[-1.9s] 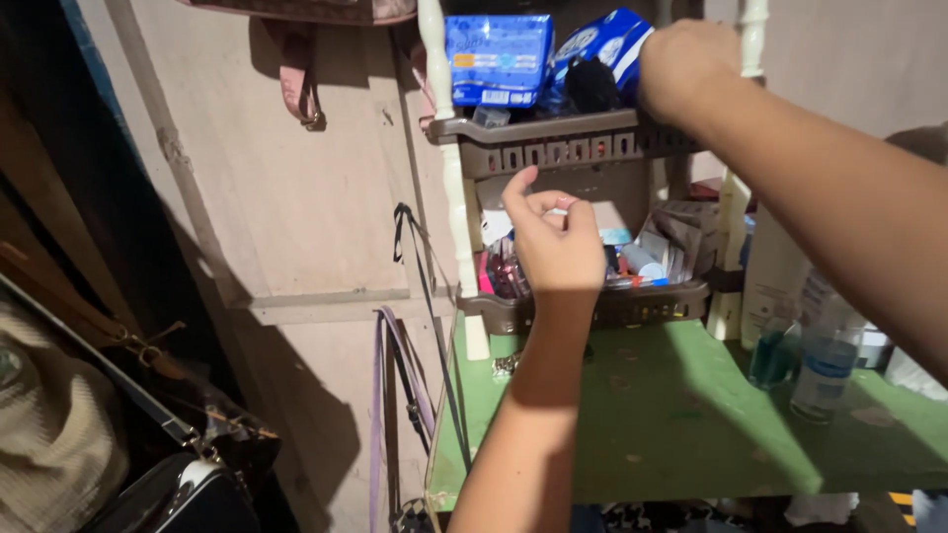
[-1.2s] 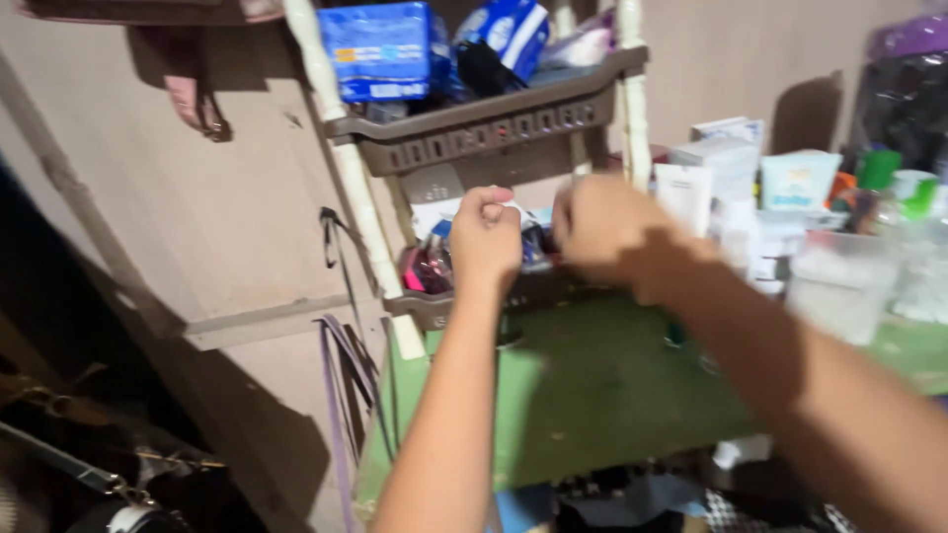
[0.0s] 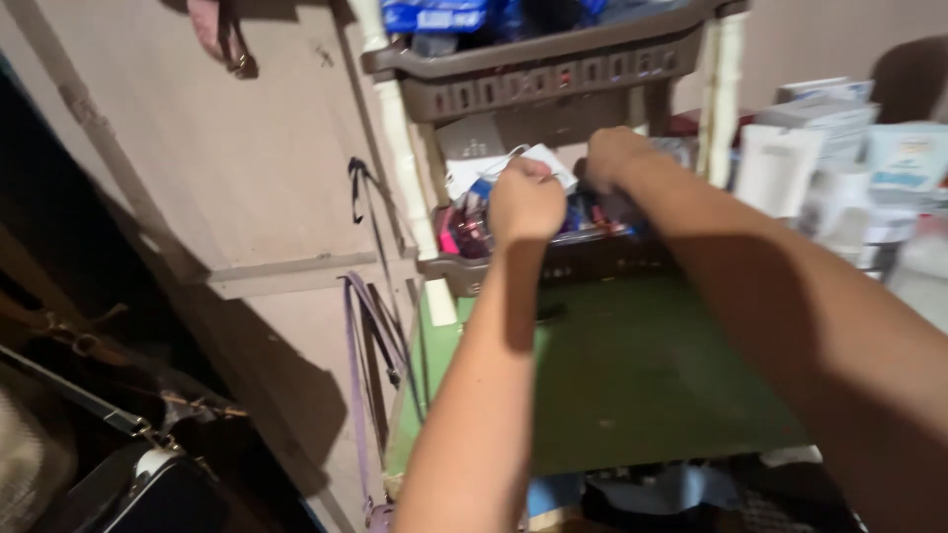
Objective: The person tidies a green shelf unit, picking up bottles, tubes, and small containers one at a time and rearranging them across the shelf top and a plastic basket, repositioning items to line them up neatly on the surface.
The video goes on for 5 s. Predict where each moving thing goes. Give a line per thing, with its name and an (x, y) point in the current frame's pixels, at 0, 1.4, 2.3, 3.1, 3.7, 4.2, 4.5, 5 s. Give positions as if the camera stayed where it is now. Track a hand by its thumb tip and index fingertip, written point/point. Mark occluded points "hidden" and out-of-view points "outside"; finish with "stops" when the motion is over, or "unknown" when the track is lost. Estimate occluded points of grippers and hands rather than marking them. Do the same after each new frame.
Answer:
white charger with cable: (550, 163) (527, 153) (530, 149) (541, 151) (540, 153) hidden hidden hidden
left hand: (547, 179)/(544, 172) (579, 174)/(559, 158) (579, 169)/(561, 155) (588, 172)/(578, 165) (589, 173)/(585, 166) (513, 166)/(471, 163) (484, 168)/(455, 173) (490, 152)/(472, 160)
right hand: (583, 178)/(599, 172) (578, 165)/(590, 160) (573, 158)/(582, 149) (629, 141)/(653, 127) (641, 154)/(644, 146) (514, 166)/(518, 151) (453, 175)/(465, 190) (498, 177)/(508, 174)

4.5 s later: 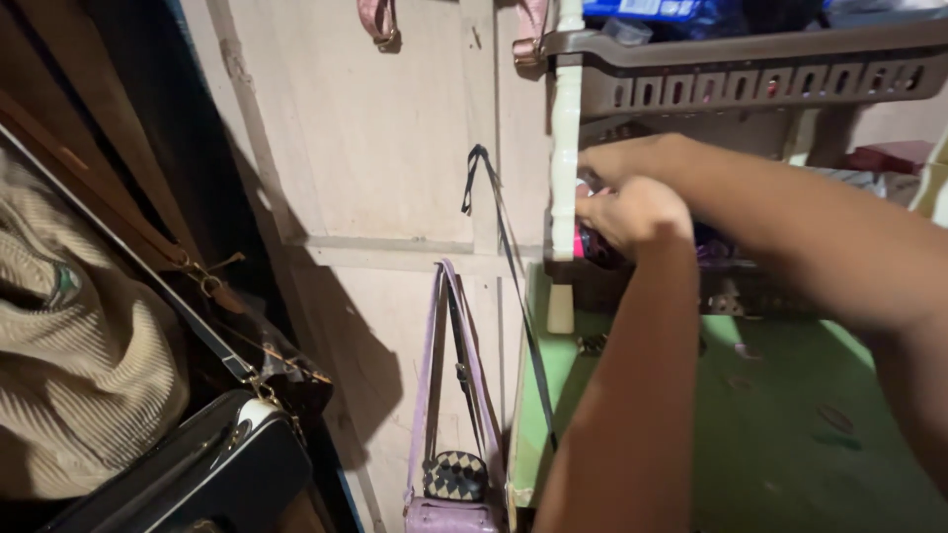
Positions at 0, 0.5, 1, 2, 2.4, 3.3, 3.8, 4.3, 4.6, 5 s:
white card with yellow print: (600, 181) (600, 181) (600, 181) hidden hidden (727, 166) (756, 185) hidden hidden hidden
white charger with cable: hidden hidden hidden hidden hidden hidden hidden (697, 184) (697, 184) (682, 170)
left hand: (615, 182)/(576, 182) (626, 166)/(597, 171) (653, 169)/(617, 171) (656, 130)/(642, 107) (676, 132)/(665, 107) (638, 130)/(641, 122) (729, 170)/(738, 165) (698, 167)/(681, 153) (657, 157)/(652, 145) (725, 192)/(706, 170)
right hand: (564, 183)/(572, 200) (607, 191)/(616, 190) (711, 173)/(710, 147) (634, 197)/(623, 212) (580, 235)/(568, 241) (773, 173)/(742, 197) (810, 244)/(805, 219) (793, 195)/(829, 170) (774, 214)/(774, 205) (754, 191)/(770, 180)

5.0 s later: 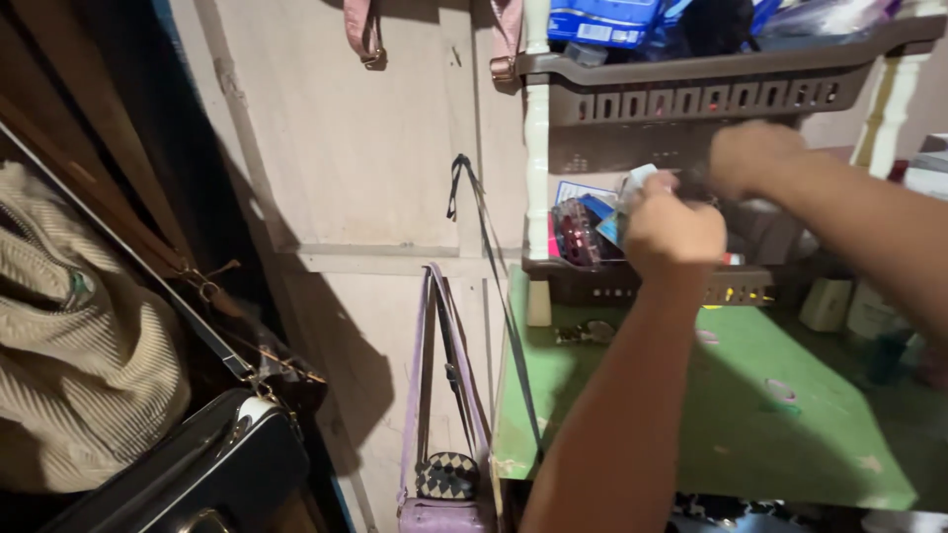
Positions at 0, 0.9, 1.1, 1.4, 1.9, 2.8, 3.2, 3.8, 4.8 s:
blue tag with blue cord: (597, 206) (592, 195) (591, 192) (637, 172) (777, 157) (597, 211) (586, 202) (640, 167) (691, 206)
white charger with cable: (640, 182) hidden hidden hidden hidden (737, 207) hidden hidden hidden
left hand: (677, 201)/(660, 182) (608, 181)/(591, 162) (642, 199)/(621, 188) (628, 211)/(609, 202) (633, 173)/(621, 139) (758, 205)/(679, 151) (621, 220)/(596, 207) (624, 180)/(638, 148) (629, 204)/(620, 193)
right hand: (708, 199)/(723, 189) (602, 203)/(598, 194) (656, 191)/(651, 180) (662, 174)/(664, 157) (784, 180)/(802, 156) (745, 193)/(738, 192) (718, 206)/(720, 196) (658, 186)/(655, 167) (666, 214)/(677, 206)

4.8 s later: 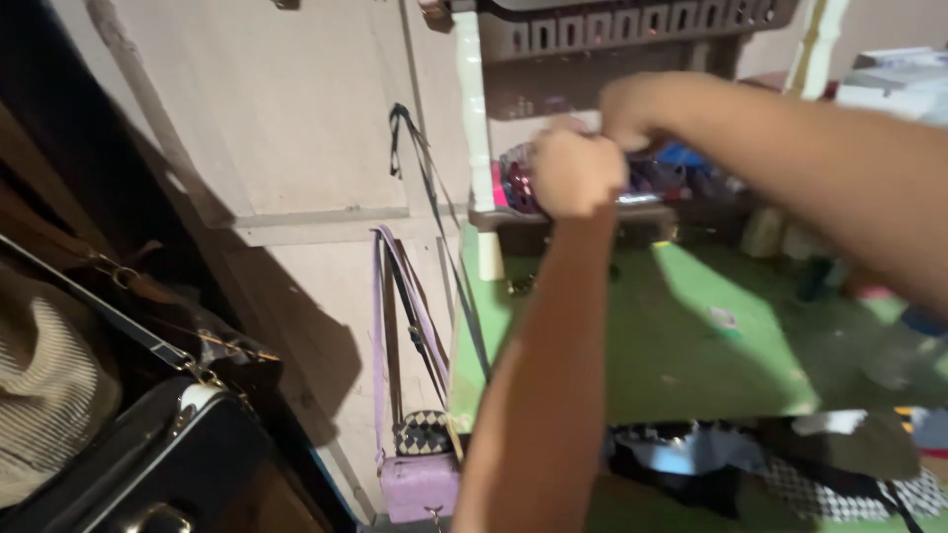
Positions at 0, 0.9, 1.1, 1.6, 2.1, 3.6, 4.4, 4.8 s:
clear pink makeup case: (520, 182) hidden hidden hidden hidden hidden (534, 173) (539, 175)
left hand: (593, 144)/(583, 133) (512, 155)/(528, 146) (511, 159)/(529, 151) (501, 160)/(518, 153) (498, 163)/(515, 155) (500, 159)/(508, 149) (616, 207)/(588, 165) (621, 200)/(579, 157)
right hand: (629, 154)/(640, 144) (556, 192)/(557, 179) (540, 210)/(533, 197) (527, 201)/(528, 198) (555, 170)/(564, 194) (557, 210)/(533, 196) (597, 133)/(584, 128) (598, 137)/(586, 134)

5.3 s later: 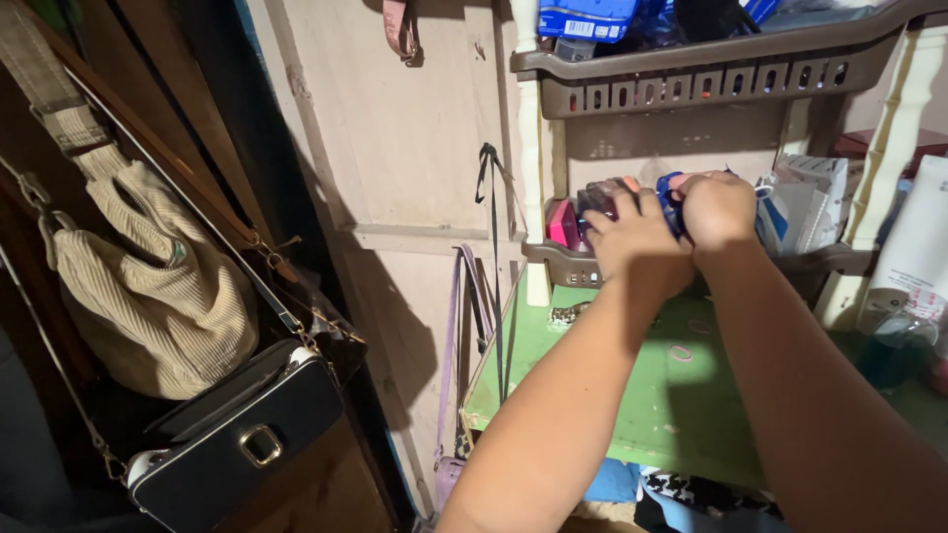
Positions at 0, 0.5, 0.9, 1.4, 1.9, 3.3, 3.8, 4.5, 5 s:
shiny purple container: hidden (675, 215) (666, 224) hidden hidden hidden hidden (657, 235) hidden
clear pink makeup case: (615, 197) (618, 193) (611, 218) (614, 221) (623, 217) (633, 215) (632, 222) (628, 220) (624, 210)
left hand: (688, 237)/(634, 181) (657, 225)/(634, 182) (597, 203)/(579, 181) (586, 198)/(584, 182) (581, 202)/(590, 184) (601, 226)/(623, 202) (605, 228)/(625, 189) (619, 224)/(631, 183) (622, 214)/(633, 190)
right hand: (681, 179)/(672, 177) (681, 184)/(676, 183) (683, 188)/(680, 187) (645, 235)/(610, 205) (649, 219)/(638, 196) (666, 224)/(635, 201) (655, 219)/(644, 199) (667, 204)/(643, 191) (642, 219)/(638, 203)

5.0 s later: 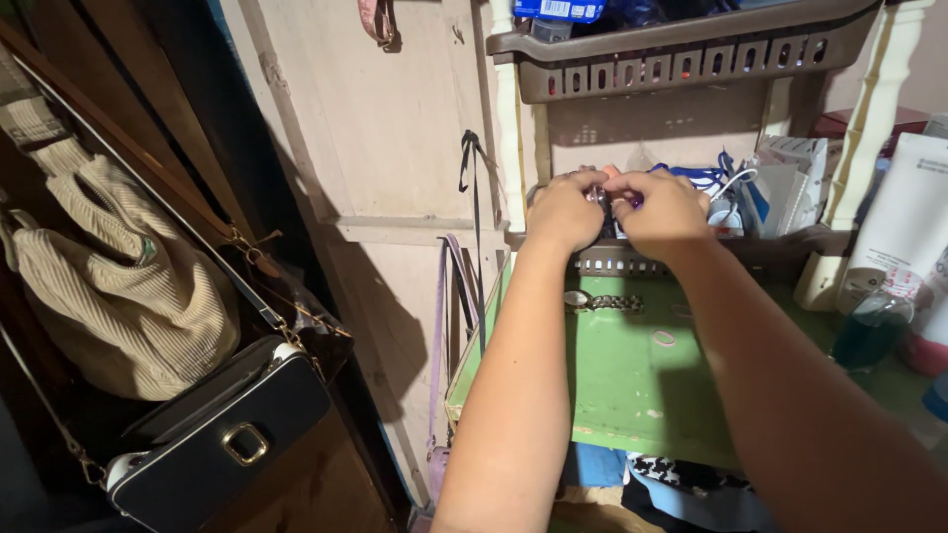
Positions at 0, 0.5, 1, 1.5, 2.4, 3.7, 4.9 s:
clear pink makeup case: (597, 195) (591, 188) (593, 184) (592, 183) (580, 180) hidden hidden
left hand: (595, 200)/(606, 176) (589, 201)/(589, 185) (598, 200)/(592, 184) (593, 184)/(583, 186) (578, 191)/(579, 182) (590, 172)/(591, 175) (596, 179)/(604, 190)
right hand: (615, 204)/(610, 188) (601, 228)/(607, 208) (614, 212)/(606, 209) (602, 223)/(613, 216) (651, 196)/(652, 197) (626, 214)/(662, 213) (603, 244)/(623, 216)

